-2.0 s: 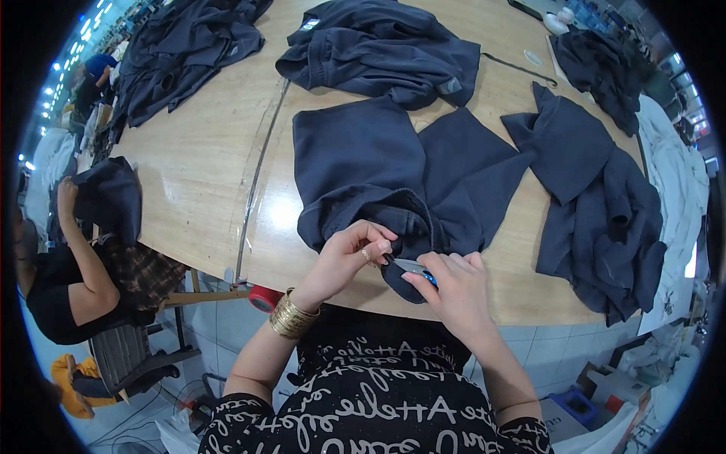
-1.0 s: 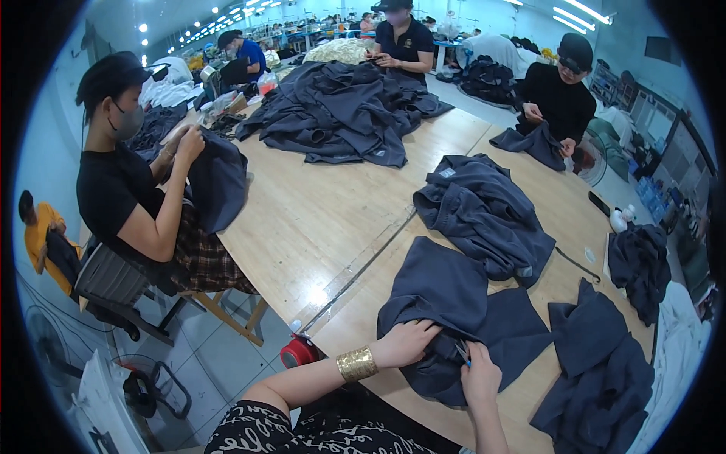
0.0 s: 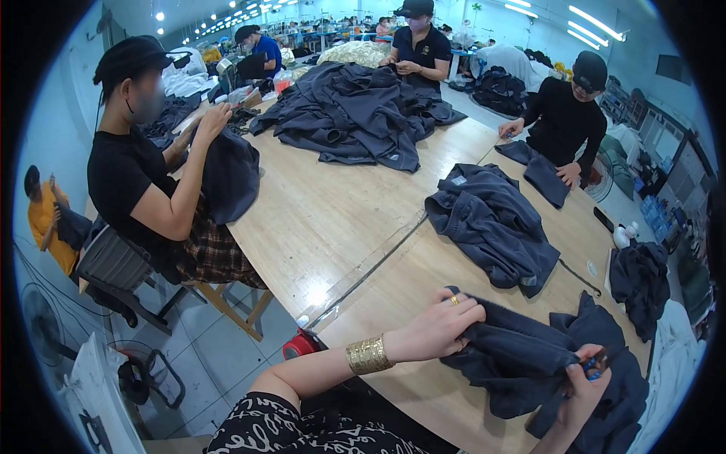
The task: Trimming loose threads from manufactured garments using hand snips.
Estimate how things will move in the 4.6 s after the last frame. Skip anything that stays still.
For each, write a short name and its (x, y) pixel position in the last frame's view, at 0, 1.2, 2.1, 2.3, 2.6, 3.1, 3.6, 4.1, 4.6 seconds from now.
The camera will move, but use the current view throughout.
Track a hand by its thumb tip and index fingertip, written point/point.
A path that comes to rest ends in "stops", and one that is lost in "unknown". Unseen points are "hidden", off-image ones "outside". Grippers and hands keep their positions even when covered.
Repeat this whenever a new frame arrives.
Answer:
dark grey shorts: (510, 358) (485, 351) (492, 372) (479, 363) (483, 365) (489, 363) (493, 357) (496, 354) (498, 354)
blue-handled thread snips: (593, 363) (532, 372) (560, 377) (542, 379) (540, 378) (529, 373) (519, 378) (501, 386) (497, 385)
left hand: (463, 341)/(477, 322) (479, 373)/(484, 353) (473, 324)/(485, 324) (455, 313)/(469, 309) (450, 314)/(463, 309) (480, 341)/(491, 305) (489, 360)/(481, 364) (491, 352)/(480, 362) (491, 358)/(483, 365)
right hand: (570, 360)/(583, 350) (512, 362)/(517, 360) (539, 380)/(545, 372) (535, 370)/(531, 369) (532, 369)/(527, 375) (504, 368)/(506, 372) (492, 371)/(502, 366) (485, 387)/(505, 382) (483, 384)/(502, 382)

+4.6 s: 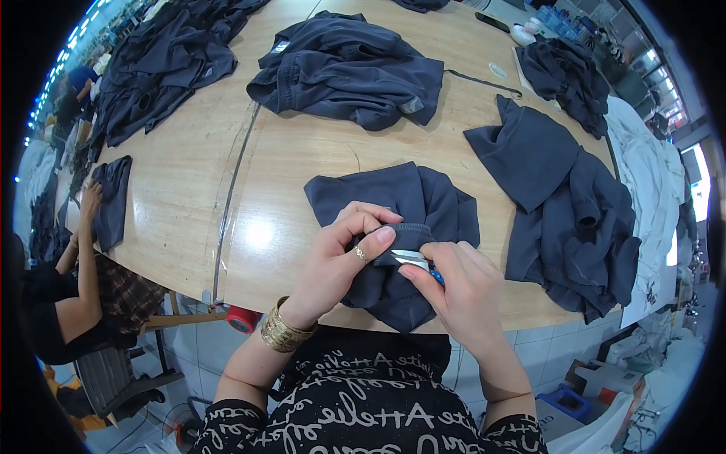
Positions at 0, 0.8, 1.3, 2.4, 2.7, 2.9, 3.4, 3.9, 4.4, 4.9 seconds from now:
dark grey shorts: (399, 225) (397, 238) (421, 215) (336, 225) (374, 203) (423, 210) (391, 209) (385, 209) (379, 212) (360, 226)
blue-handled thread snips: (422, 264) (449, 245) (528, 194) (404, 237) (502, 198) (549, 209) (547, 160) (465, 186) (401, 180) (591, 217)
left hand: (389, 235)/(387, 247) (396, 241)/(388, 204) (339, 208)/(356, 199) (289, 197)/(312, 178) (270, 178)/(297, 167) (349, 228)/(363, 203) (298, 179)/(324, 174) (332, 204)/(347, 202) (331, 183)/(350, 182) (293, 207)/(309, 202)
right hand: (401, 272)/(428, 258) (408, 241)/(426, 228) (517, 180)/(498, 168) (367, 235)/(373, 223) (477, 188)/(471, 186) (518, 182)/(515, 177) (524, 136)/(523, 135) (446, 186)/(444, 181) (400, 192)/(406, 187) (565, 197)/(558, 194)

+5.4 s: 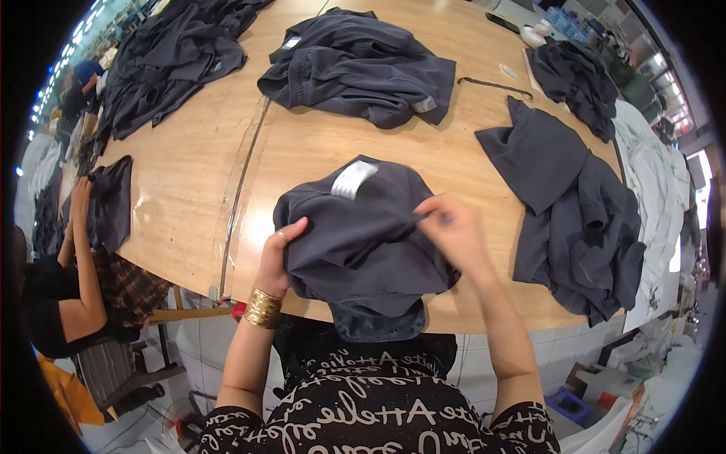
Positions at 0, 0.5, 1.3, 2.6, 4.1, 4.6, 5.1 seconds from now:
dark grey shorts: (363, 244) (358, 227) (353, 223) (392, 197) (409, 171) (414, 178) (422, 184)
blue-handled thread snips: (445, 219) (534, 144) (478, 187) (529, 233) (489, 231) (460, 240) (453, 240)
left hand: (295, 219)/(314, 213) (289, 179)/(296, 173) (257, 179)/(288, 183) (305, 225)/(304, 211) (430, 228)/(438, 216) (429, 238)/(428, 230) (427, 231)/(425, 227)
right hand: (426, 218)/(428, 206) (503, 142)/(504, 143) (453, 179)/(460, 186) (518, 224)/(518, 220) (474, 217)/(474, 215) (456, 234)/(459, 234) (449, 236)/(455, 231)

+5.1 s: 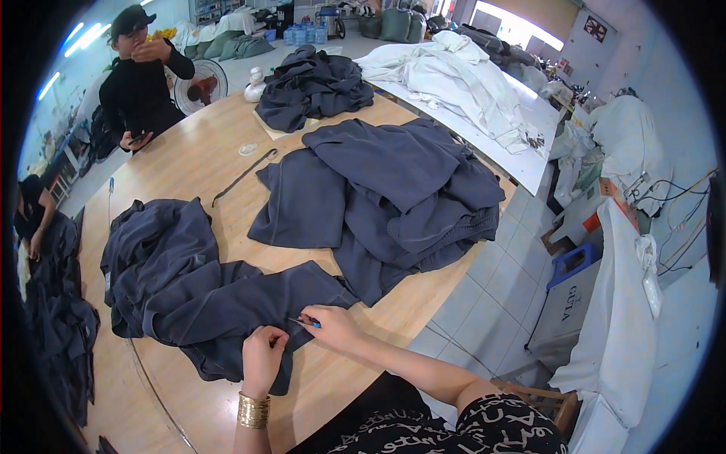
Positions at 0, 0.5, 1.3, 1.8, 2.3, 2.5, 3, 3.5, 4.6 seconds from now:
dark grey shorts: (250, 312) (246, 321) (236, 322) (234, 323) (231, 332) (229, 335) (227, 342) (225, 342) (230, 345)
blue-handled thread snips: (310, 322) (308, 333) (322, 331) (320, 329) (317, 336) (317, 335) (307, 351) (301, 356) (313, 332)
left hand: (284, 338)/(281, 336) (279, 339)/(277, 340) (284, 341)/(282, 340) (289, 352)/(282, 348) (288, 367)/(283, 359) (283, 369)/(279, 360) (275, 372)/(270, 364) (278, 373)/(272, 365) (305, 397)/(303, 383)
right hand: (304, 323)/(305, 316) (301, 337)/(307, 324) (307, 346)/(309, 330) (301, 347)/(303, 339) (301, 357)/(300, 343) (301, 359)/(289, 340) (297, 368)/(301, 346) (293, 369)/(296, 350) (300, 344)/(305, 330)

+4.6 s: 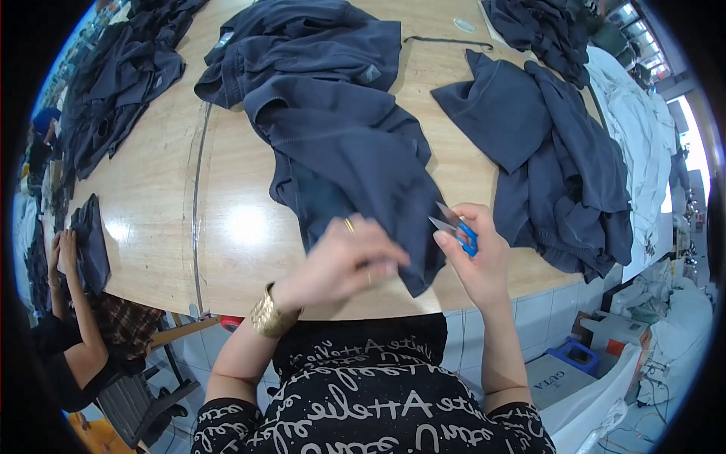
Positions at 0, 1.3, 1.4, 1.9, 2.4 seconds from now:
dark grey shorts: (354, 176) (326, 185) (325, 183) (316, 182) (320, 197)
blue-handled thread snips: (458, 232) (457, 215) (405, 202) (434, 177) (422, 181)
left hand: (387, 284)/(395, 269) (243, 229)/(247, 218) (244, 228)/(249, 216) (222, 200)/(251, 189) (235, 211)/(254, 207)
right hand: (436, 233)/(450, 223) (425, 218)/(425, 203) (387, 192)/(387, 173) (399, 180)/(404, 181) (393, 187)/(397, 176)

